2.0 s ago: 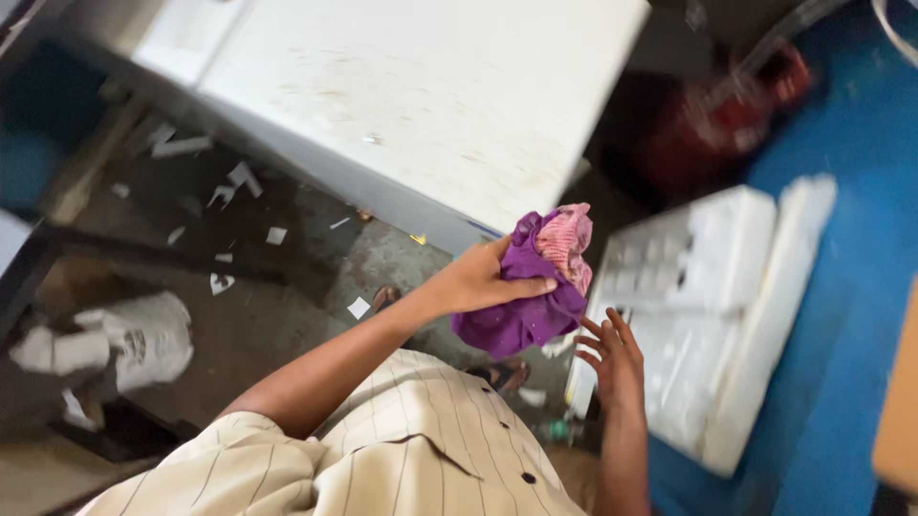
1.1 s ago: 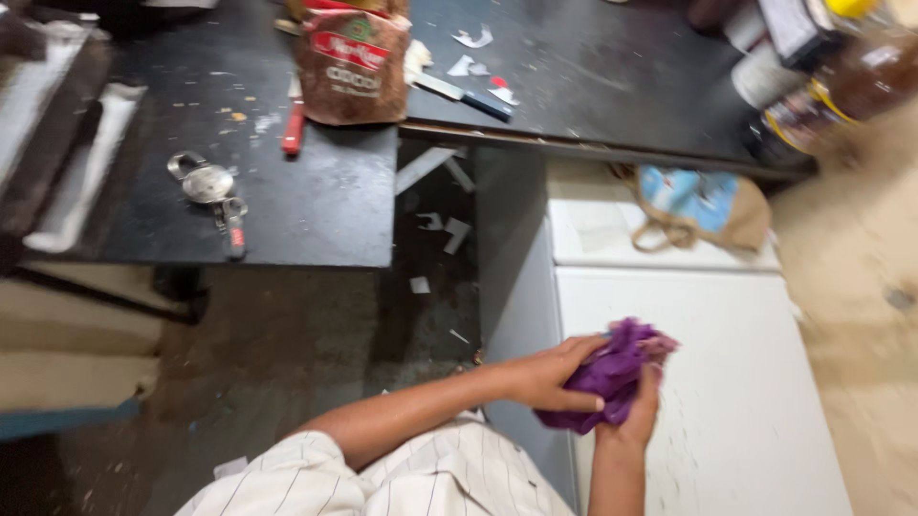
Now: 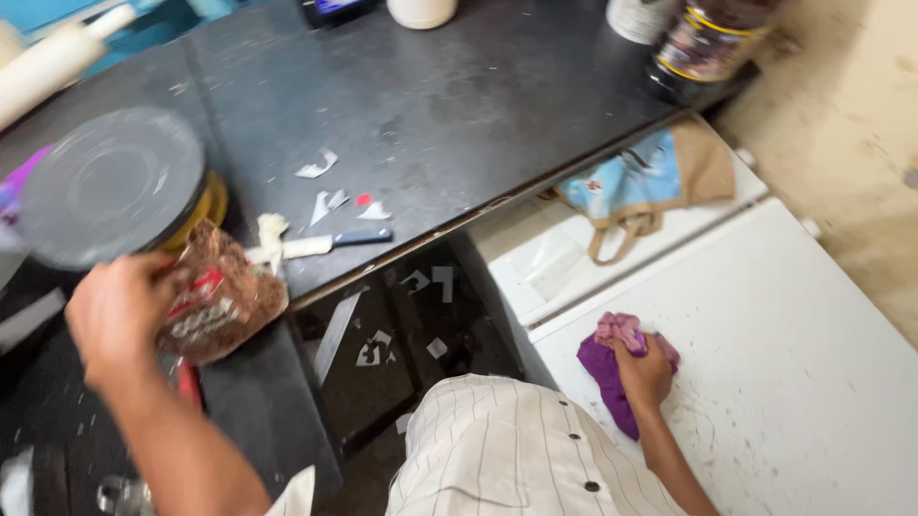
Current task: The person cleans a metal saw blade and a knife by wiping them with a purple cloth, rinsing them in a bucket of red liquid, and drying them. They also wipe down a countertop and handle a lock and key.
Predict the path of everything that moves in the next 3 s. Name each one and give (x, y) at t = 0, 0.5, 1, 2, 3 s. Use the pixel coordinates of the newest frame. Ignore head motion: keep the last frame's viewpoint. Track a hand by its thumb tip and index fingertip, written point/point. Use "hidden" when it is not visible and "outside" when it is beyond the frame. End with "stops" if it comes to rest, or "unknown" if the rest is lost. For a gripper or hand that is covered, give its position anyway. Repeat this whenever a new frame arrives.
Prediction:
purple and pink cloth: (620, 365) (626, 352) (640, 358) (617, 346) (693, 100)
brown cocoa pouch: (215, 298) (476, 253) (716, 253) stops
left hand: (188, 273)/(176, 261) (484, 213)/(476, 204) (749, 263)/(751, 251) (340, 251)/(338, 246) (438, 181)/(430, 175)
right hand: (617, 338)/(637, 334) (616, 329)/(634, 326) (630, 335)/(653, 330) (612, 313)/(627, 314) (699, 57)/(732, 45)

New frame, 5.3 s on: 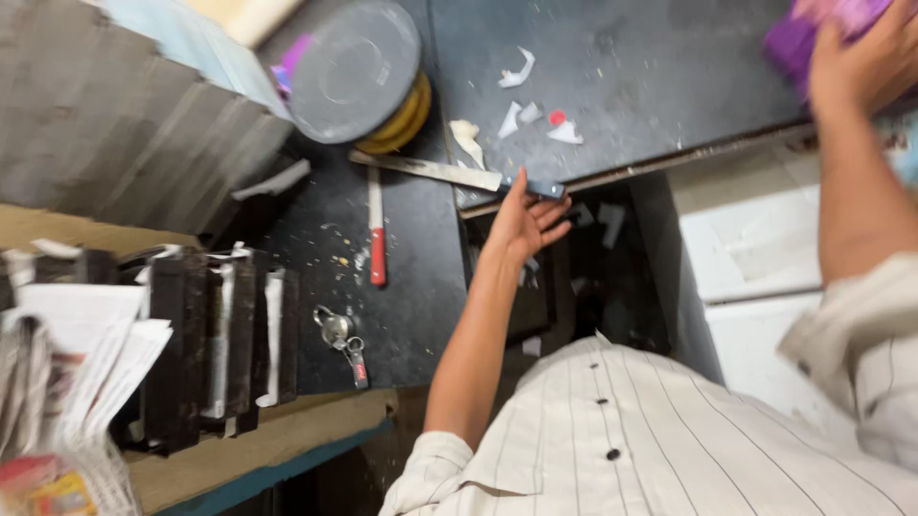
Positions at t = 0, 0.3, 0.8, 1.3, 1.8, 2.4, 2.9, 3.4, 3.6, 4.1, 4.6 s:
purple and pink cloth: (818, 36) (636, 154) (499, 278) (433, 349) (427, 325) (506, 208) (508, 246) (592, 287) (608, 285) (580, 305) (515, 332)
long blue-handled knife: (459, 175) (430, 185) (413, 260) (418, 248) (382, 300) (384, 367) (337, 282) (420, 256) (424, 258) (438, 252) (438, 252)
red-handled serrated knife: (376, 222) (376, 222) (376, 222) (376, 222) (376, 222) (376, 222) (376, 222) (376, 222) (376, 222) (381, 215) (464, 260)
left hand: (520, 168)/(549, 183) (469, 197)/(496, 203) (481, 391)/(484, 368) (393, 377)/(412, 368) (347, 402)/(367, 401) (327, 462)/(351, 457) (356, 385)/(362, 387) (420, 344)/(412, 342) (407, 322)/(385, 308) (389, 281)/(371, 255) (439, 391)/(436, 344)
right hand: (815, 47)/outside (637, 163)/(659, 127) (515, 279)/(504, 257) (397, 341)/(397, 327) (398, 306)/(406, 293) (487, 178)/(495, 158) (527, 217)/(520, 191) (629, 251)/(603, 230) (645, 251)/(624, 236) (607, 272)/(590, 260) (499, 307)/(492, 293)

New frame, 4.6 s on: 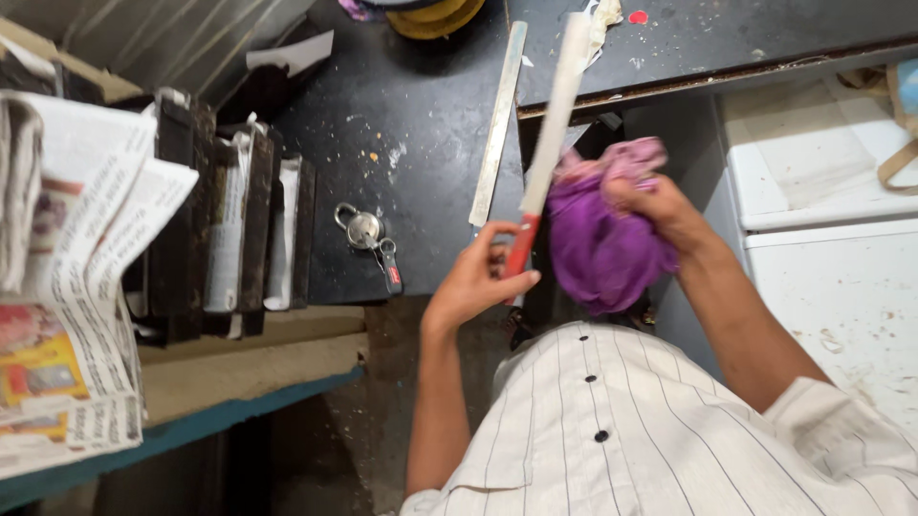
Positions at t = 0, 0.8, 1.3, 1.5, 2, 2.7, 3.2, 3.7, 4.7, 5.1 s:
purple and pink cloth: (605, 229) (628, 164) (666, 185) (665, 197) (738, 209) (847, 283) (856, 257) stops
long blue-handled knife: (495, 143) (495, 143) (495, 143) (495, 143) (495, 143) (495, 143) (495, 143) (495, 143) (495, 143) (490, 165)
red-handled serrated knife: (549, 151) (541, 229) (443, 219) (451, 207) (451, 207) (451, 207) (451, 207) (451, 207) (455, 192) (459, 197)
padlock with keys: (364, 231) (364, 231) (364, 231) (367, 227) (357, 228) (526, 122) (721, 206) outside hidden hidden
left hand: (533, 280)/(523, 234) (489, 313)/(484, 281) (417, 285)/(403, 276) (367, 248)/(342, 246) (381, 228)/(349, 215) (552, 97)/(568, 105) (823, 217)/(809, 203) (799, 221)/(789, 196) (490, 270)/(443, 243) (481, 271)/(433, 247)
right hand: (614, 188)/(593, 180) (628, 112)/(618, 104) (677, 134)/(656, 127) (677, 144)/(654, 136) (781, 157)/(759, 148) outside outside outside (736, 212)/(789, 182) (561, 216)/(579, 174)

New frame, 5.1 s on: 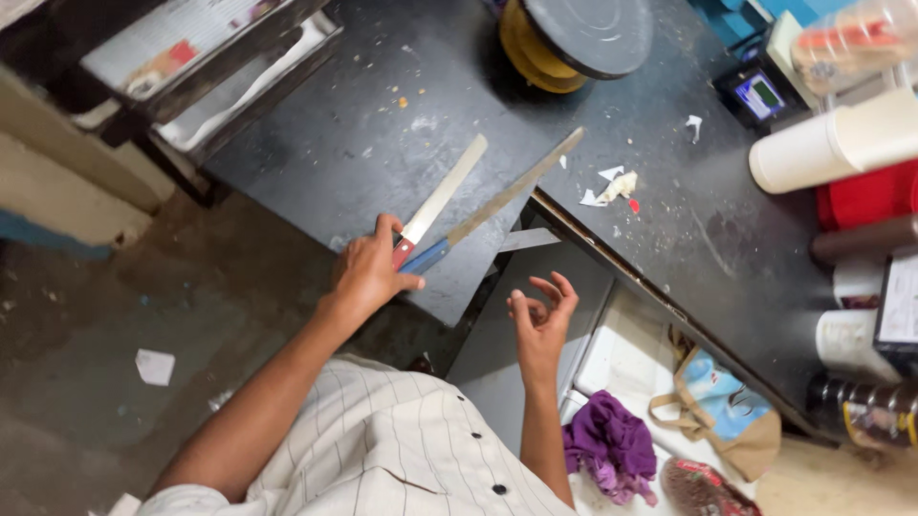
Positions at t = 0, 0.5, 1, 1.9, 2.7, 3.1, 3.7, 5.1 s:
long blue-handled knife: (491, 206) (470, 208) (499, 215) (426, 346) outside hidden hidden hidden
red-handled serrated knife: (438, 204) (420, 179) (471, 204) (367, 385) outside outside outside outside
left hand: (421, 285)/(395, 229) (371, 262)/(354, 216) (431, 281)/(426, 246) outside/(339, 484) outside outside outside unknown
right hand: (520, 296)/(554, 277) (481, 267)/(479, 263) (505, 278)/(501, 274) (392, 460)/(380, 438) outside outside unknown

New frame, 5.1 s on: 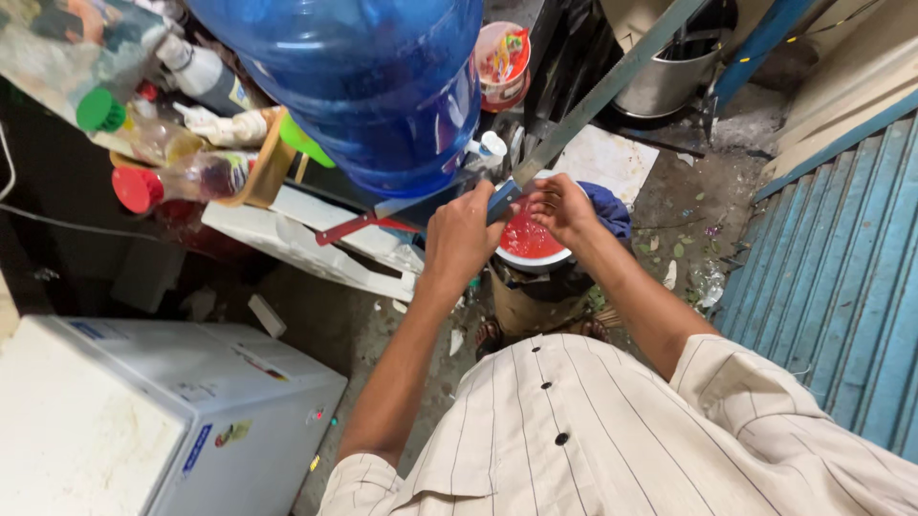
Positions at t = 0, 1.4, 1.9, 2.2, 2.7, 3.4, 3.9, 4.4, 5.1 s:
long blue-handled knife: (591, 103) (610, 101) (585, 90) (590, 88) (531, 137) (495, 247) (505, 247) (511, 253) (509, 241)
left hand: (510, 212)/(489, 200) (486, 161)/(490, 152) (491, 150)/(492, 142) (497, 149)/(494, 143) (503, 229)/(484, 257) (480, 291)/(458, 318) (503, 280)/(489, 284) (509, 279)/(495, 289) (484, 295)/(468, 302)
right hand: (551, 177)/(539, 185) (505, 166)/(490, 169) (503, 152)/(479, 160) (498, 154)/(484, 161) (556, 177)/(559, 182) (566, 183)/(567, 189) (512, 204)/(514, 221) (489, 221)/(499, 242) (522, 172)/(531, 194)

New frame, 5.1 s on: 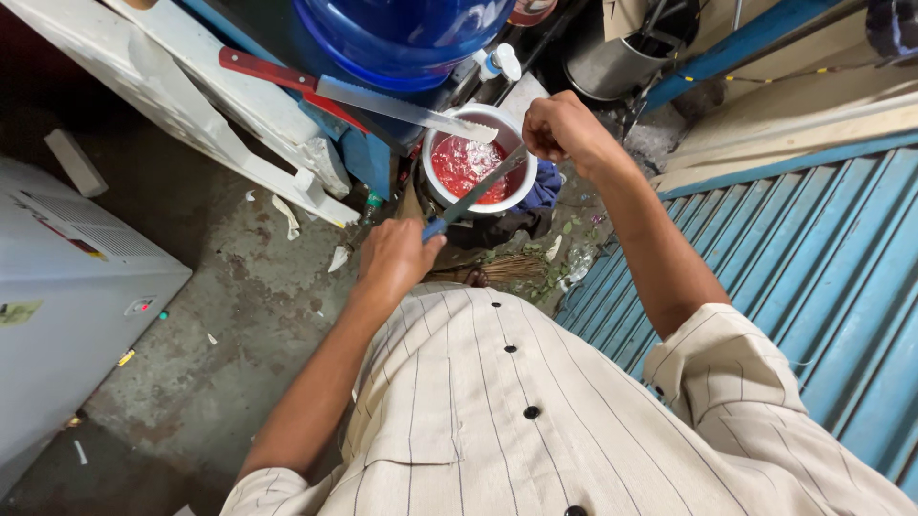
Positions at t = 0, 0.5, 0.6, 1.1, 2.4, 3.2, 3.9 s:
long blue-handled knife: (485, 186) (464, 192) (462, 193) (476, 184) (496, 167) (618, 137) (612, 121)
left hand: (439, 238)/(416, 240) (426, 228)/(403, 214) (432, 224)/(407, 213) (429, 223)/(404, 210) (425, 222)/(395, 214) (500, 194)/(487, 224) (509, 184)/(502, 216)
right hand: (534, 115)/(535, 145) (482, 148)/(493, 180) (477, 155)/(489, 185) (530, 117)/(530, 150) (505, 208)/(503, 173) (667, 94)/(657, 96) (556, 145)/(547, 151)

